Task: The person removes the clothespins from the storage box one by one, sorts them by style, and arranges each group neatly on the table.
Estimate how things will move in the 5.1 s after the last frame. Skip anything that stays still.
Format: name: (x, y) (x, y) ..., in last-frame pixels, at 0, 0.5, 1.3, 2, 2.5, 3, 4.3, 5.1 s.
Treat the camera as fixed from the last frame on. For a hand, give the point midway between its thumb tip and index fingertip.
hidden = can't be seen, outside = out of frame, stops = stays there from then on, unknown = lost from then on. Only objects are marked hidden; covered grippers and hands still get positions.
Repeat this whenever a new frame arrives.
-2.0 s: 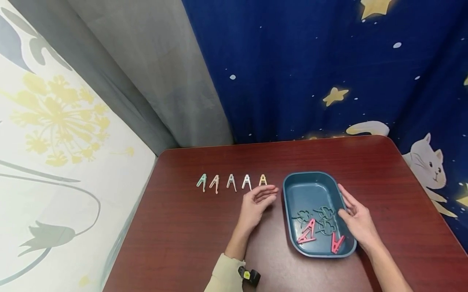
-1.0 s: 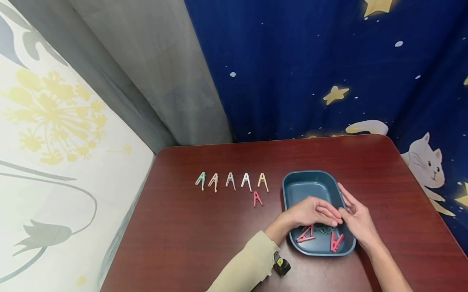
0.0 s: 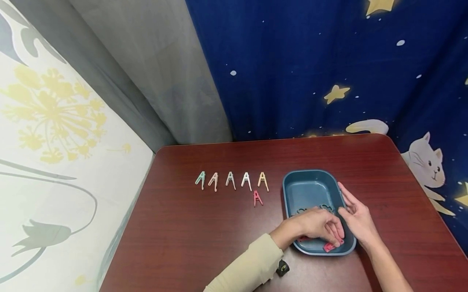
pink clothespin: (331, 246) (331, 248) (333, 226) (296, 186) (252, 178) (239, 190) (239, 196) hidden
left hand: (338, 244) (339, 248) (328, 223) (288, 186) (246, 183) (233, 193) (239, 204) (246, 186)

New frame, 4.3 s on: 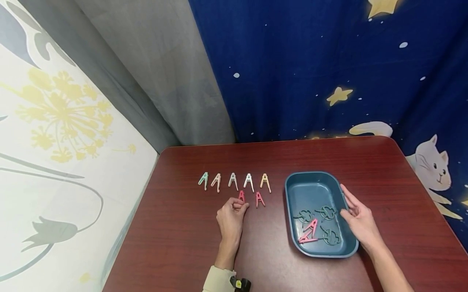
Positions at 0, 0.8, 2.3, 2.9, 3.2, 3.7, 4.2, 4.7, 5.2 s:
pink clothespin: (307, 238) (307, 238) (307, 238) (305, 241) (302, 240) (304, 239) (304, 237) (309, 239) (318, 233)
left hand: (241, 204) (248, 187) (321, 224) (316, 242) (312, 245) (315, 243) (301, 234) (303, 237) (317, 229)

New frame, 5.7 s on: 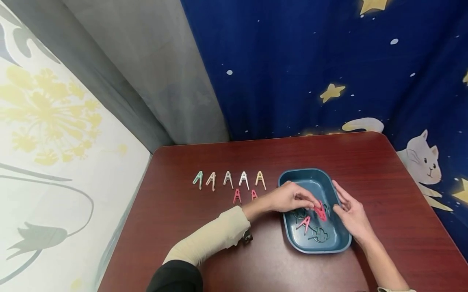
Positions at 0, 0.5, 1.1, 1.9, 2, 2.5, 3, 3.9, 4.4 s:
pink clothespin: (320, 212) (289, 178) (233, 177) (214, 194) (214, 193) (218, 195) stops
left hand: (314, 208) (281, 183) (226, 183) (211, 198) (211, 199) (216, 202) (218, 202) (286, 173) (315, 210)

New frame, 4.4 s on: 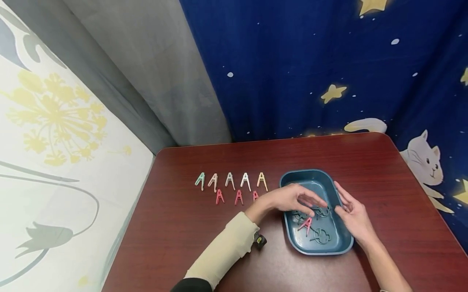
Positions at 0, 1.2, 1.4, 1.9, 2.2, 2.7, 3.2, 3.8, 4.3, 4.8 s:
pink clothespin: (306, 224) (304, 226) (306, 226) (317, 221) (315, 215) (320, 207) (321, 195) (292, 160) (233, 144) (201, 168)
left hand: (317, 212) (306, 231) (307, 231) (319, 222) (320, 214) (321, 204) (316, 193) (283, 160) (227, 147) (194, 172)

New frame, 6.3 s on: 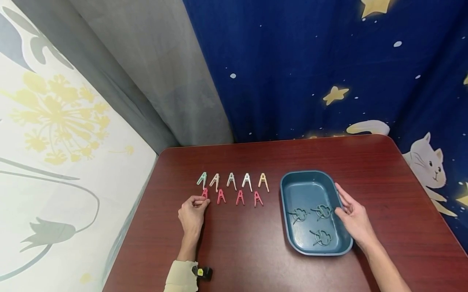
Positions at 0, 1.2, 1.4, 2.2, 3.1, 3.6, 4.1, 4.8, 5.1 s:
left hand: (203, 200) (244, 168) (266, 168) (315, 186) (322, 205) (322, 210) (326, 213) (327, 211) (325, 204)

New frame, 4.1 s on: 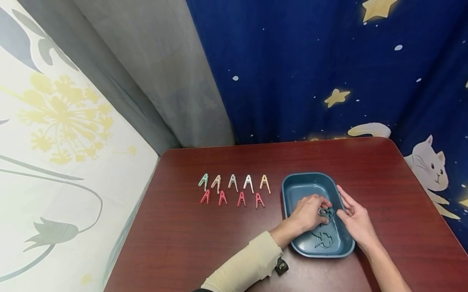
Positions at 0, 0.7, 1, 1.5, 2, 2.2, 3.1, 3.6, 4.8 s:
dark green round clip: (326, 213) (328, 210) (325, 205) (310, 185) (271, 185) (259, 192) (251, 216) stops
left hand: (327, 215) (329, 213) (327, 206) (311, 183) (269, 185) (256, 191) (244, 213) (244, 213) (321, 198)

